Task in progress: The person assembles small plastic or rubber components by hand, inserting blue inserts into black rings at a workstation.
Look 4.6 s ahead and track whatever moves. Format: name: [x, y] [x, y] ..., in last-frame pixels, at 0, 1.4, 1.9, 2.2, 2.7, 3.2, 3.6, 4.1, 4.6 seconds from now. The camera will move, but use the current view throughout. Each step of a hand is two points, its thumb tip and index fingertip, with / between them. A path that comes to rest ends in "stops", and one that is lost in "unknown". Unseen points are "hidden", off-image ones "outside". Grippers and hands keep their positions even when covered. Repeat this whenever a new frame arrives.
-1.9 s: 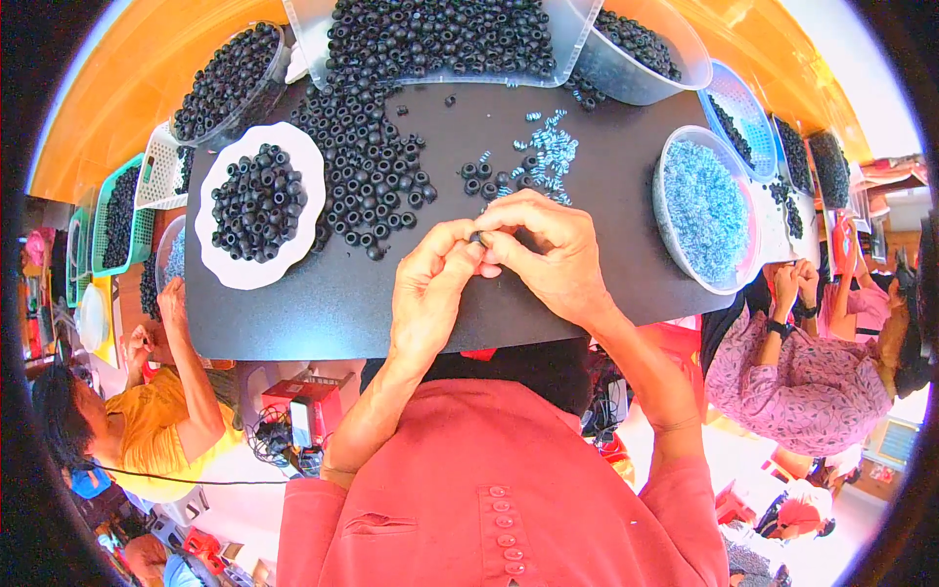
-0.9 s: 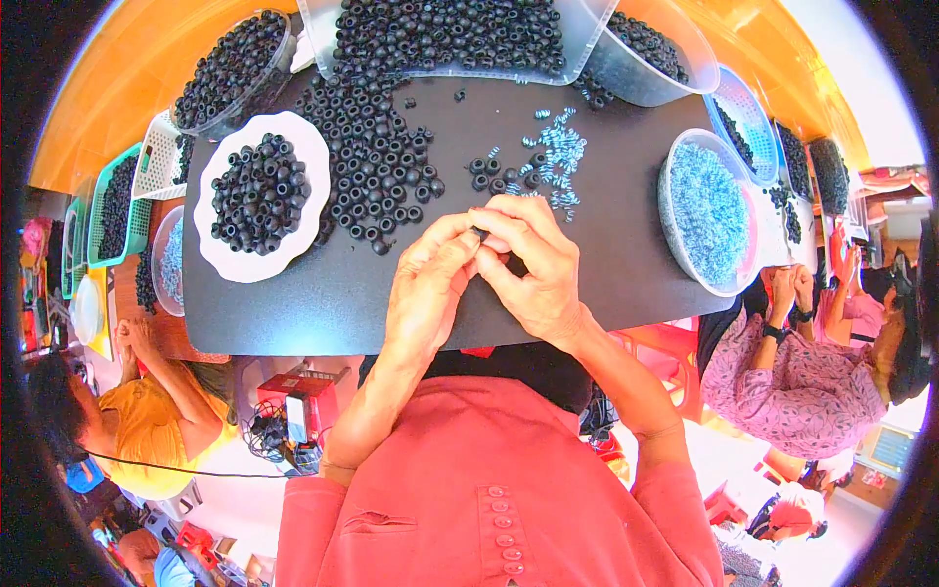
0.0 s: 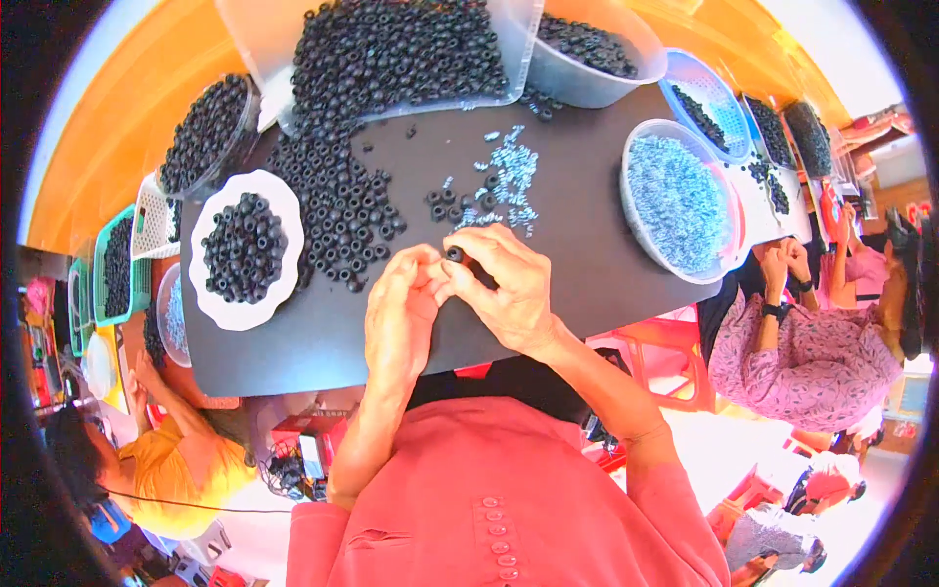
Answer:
black round plastic bead: hidden hidden hidden hidden hidden [424, 241] [441, 247] [448, 265] [448, 267]
left hand: [408, 259]/[436, 254] [428, 266]/[454, 261] [431, 264]/[459, 260] [429, 263]/[457, 259] [427, 260]/[448, 254] [410, 253]/[409, 230] [435, 256]/[443, 237] [442, 271]/[448, 259] [442, 275]/[448, 254]
right hand: [453, 266]/[455, 241] [430, 128]/[416, 117] [398, 175]/[383, 164] [398, 178]/[383, 168] [427, 190]/[414, 180] [432, 253]/[419, 237] [453, 247]/[438, 236] [513, 148]/[503, 139] [504, 155]/[497, 149]

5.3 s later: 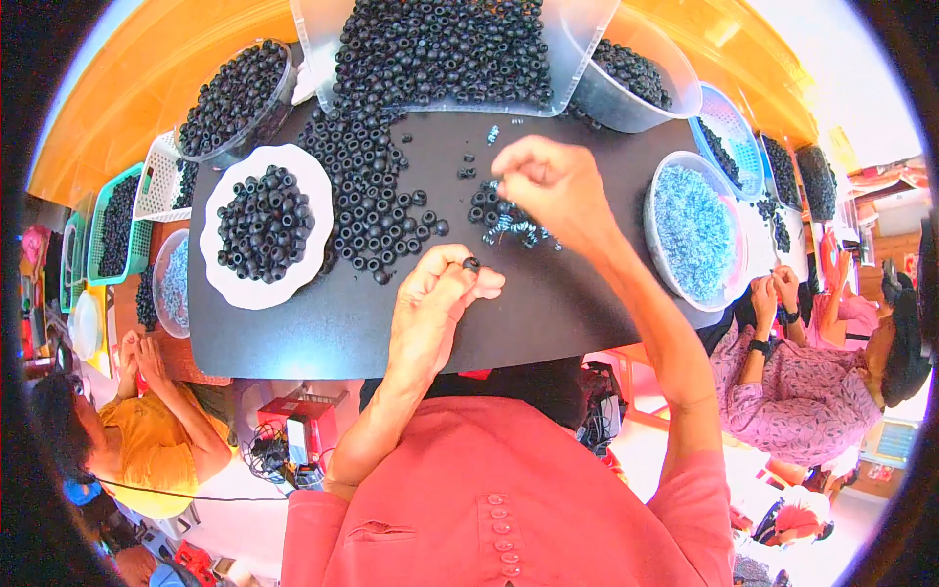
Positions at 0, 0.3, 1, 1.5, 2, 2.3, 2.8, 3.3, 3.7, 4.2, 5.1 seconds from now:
black round plastic bead: [471, 264] [466, 262] [471, 264] [466, 258] [475, 263] [477, 271] [481, 267] [483, 266] [482, 267] [481, 261] [486, 283]
small blue spring: [496, 181] [471, 265] [473, 264] [464, 256] hidden hidden hidden hidden hidden hidden hidden
left hand: [464, 270]/[473, 259] [459, 266]/[472, 255] [464, 269]/[473, 263] [454, 266]/[466, 248] [462, 268]/[474, 255] [467, 274]/[483, 263] [470, 272]/[486, 261] [470, 273]/[485, 264] [469, 269]/[485, 252] [470, 270]/[480, 254] [478, 283]/[498, 277]
right hand: [510, 187]/[501, 177] [476, 263]/[472, 255] [479, 172]/[474, 158] [483, 258]/[472, 250] [493, 263]/[483, 259] [495, 265]/[482, 261] [492, 274]/[484, 257] [485, 283]/[479, 246] [479, 282]/[477, 250] [501, 266]/[497, 236] [492, 283]/[499, 286]

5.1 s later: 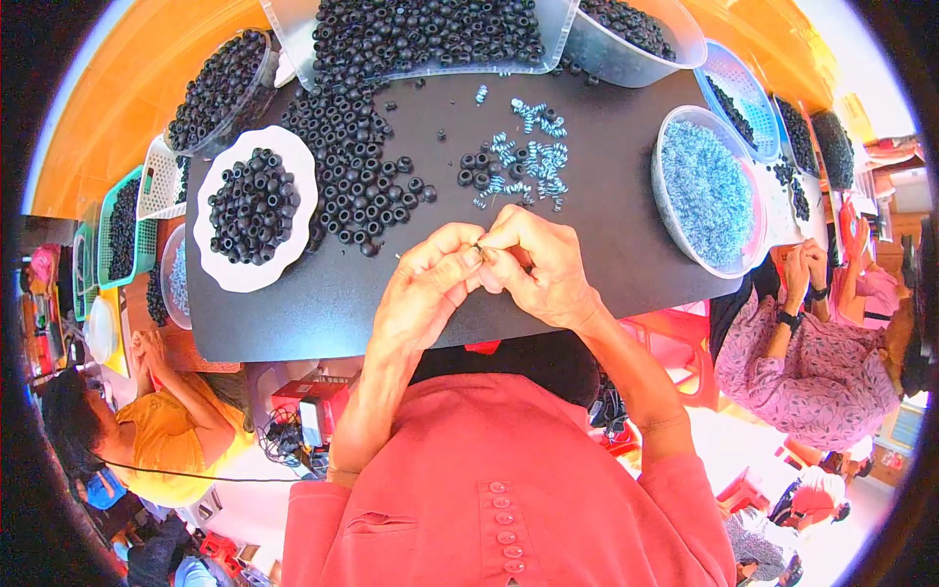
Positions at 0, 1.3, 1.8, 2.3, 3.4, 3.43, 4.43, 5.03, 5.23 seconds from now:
black round plastic bead: [478, 249] [485, 235] [489, 231] [489, 229] [483, 227] [485, 227] stops
left hand: [469, 250]/[491, 243] [469, 239]/[481, 229] [470, 236]/[483, 225] [466, 229]/[490, 225] [466, 219]/[494, 227] [467, 220]/[494, 227] [452, 219]/[488, 222] [487, 244]/[502, 233] [488, 239]/[504, 231]
right hand: [485, 250]/[492, 253] [473, 244]/[475, 206] [478, 247]/[483, 207] stops

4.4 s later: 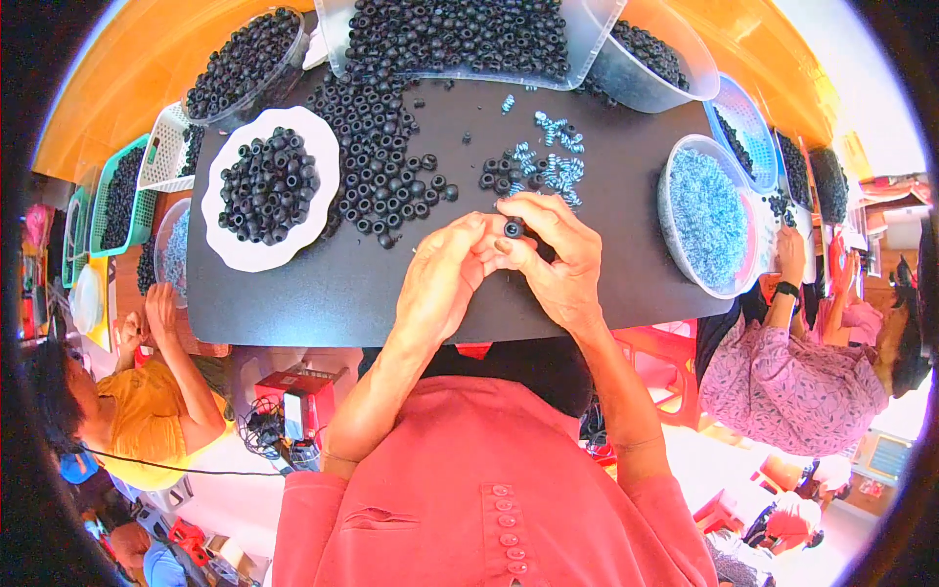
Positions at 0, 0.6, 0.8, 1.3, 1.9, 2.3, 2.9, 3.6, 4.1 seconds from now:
black round plastic bead: [514, 229] [505, 234] [508, 231] [579, 150] hidden hidden hidden hidden hidden
handful of black beads: hidden hidden hidden hidden [502, 53] [455, 106] [455, 116] stops
left hand: [471, 218]/[505, 225] [502, 246]/[516, 237] [502, 242]/[518, 236] [467, 224]/[502, 233] [475, 232]/[516, 245] [481, 232]/[519, 246] [477, 231]/[513, 244] [482, 234]/[511, 240] [471, 243]/[497, 246]
right hand: [498, 246]/[506, 206] [498, 248]/[502, 211] [504, 241]/[505, 208] [569, 159]/[583, 139] [522, 60]/[500, 45] [484, 89]/[460, 86] [523, 119]/[514, 107] [534, 135]/[530, 118] [510, 148]/[500, 133]

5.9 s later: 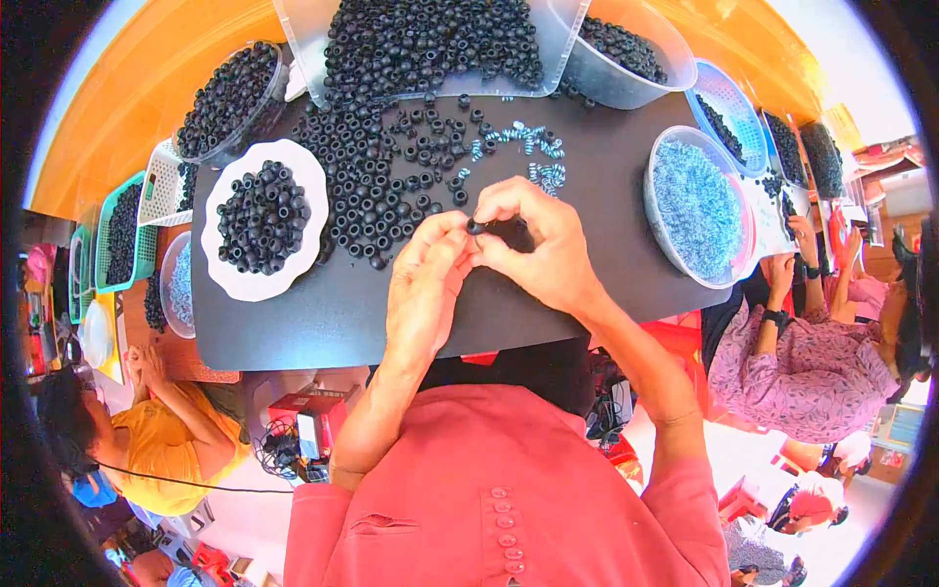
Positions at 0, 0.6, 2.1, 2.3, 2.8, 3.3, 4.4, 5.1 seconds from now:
black round plastic bead: [475, 226] [474, 245] [487, 248] [487, 248] [487, 253] [475, 261] [448, 239] [444, 236]
small blue spring: hidden hidden [493, 241] [488, 247] [482, 254] [476, 261] [447, 238] [444, 236]
left hand: [456, 235]/[469, 222] [471, 256]/[471, 228] [488, 255]/[495, 246] [487, 257]/[493, 246] [484, 257]/[495, 244] [473, 271]/[482, 264] [442, 245]/[454, 236] [439, 243]/[451, 234]
right hand: [486, 235]/[488, 214] [491, 249]/[486, 229] [501, 239]/[496, 227] [501, 241]/[496, 232] [495, 251]/[490, 239] [447, 150]/[441, 137] [493, 226]/[484, 215] [473, 230]/[468, 215]

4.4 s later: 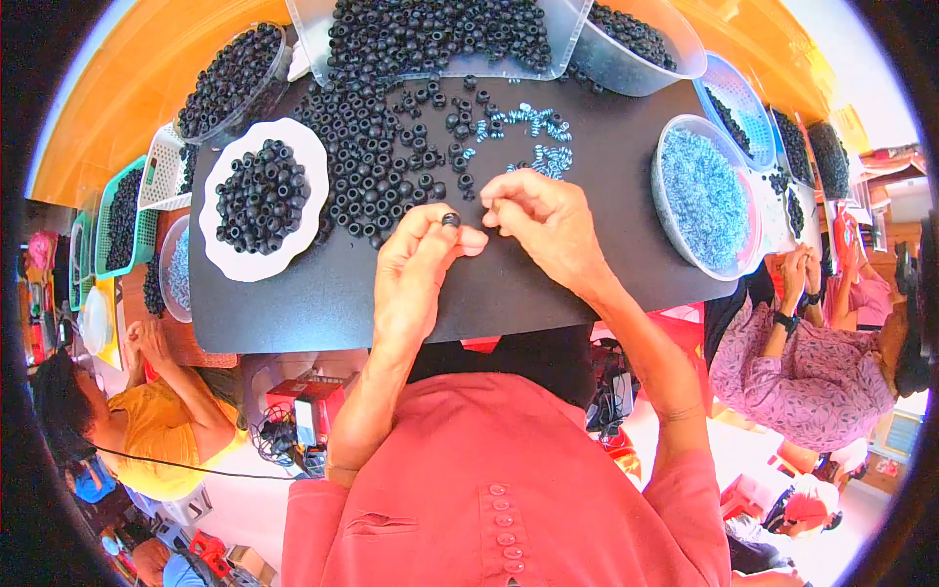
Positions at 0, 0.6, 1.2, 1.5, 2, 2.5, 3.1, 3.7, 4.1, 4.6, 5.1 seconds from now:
black round plastic bead: [450, 220] [447, 216] [461, 215] [464, 215] [468, 219] [471, 218] [471, 225] [482, 225] [492, 222] [483, 227] [488, 220]
left hand: [444, 225]/[456, 217] [441, 224]/[454, 215] [458, 224]/[470, 215] [462, 227]/[470, 214] [466, 229]/[473, 221] [469, 227]/[481, 215] [465, 232]/[484, 221] [466, 234]/[483, 220] [474, 227]/[497, 223] [470, 233]/[494, 230] [475, 223]/[502, 220]
right hand: [496, 208]/[488, 197] [476, 212]/[471, 197] [476, 213]/[465, 199] [486, 213]/[470, 205] [484, 214]/[475, 203] [488, 226]/[472, 205] [481, 238]/[469, 208] [483, 240]/[479, 207] [490, 235]/[489, 202] [486, 242]/[481, 207] [491, 233]/[488, 199]

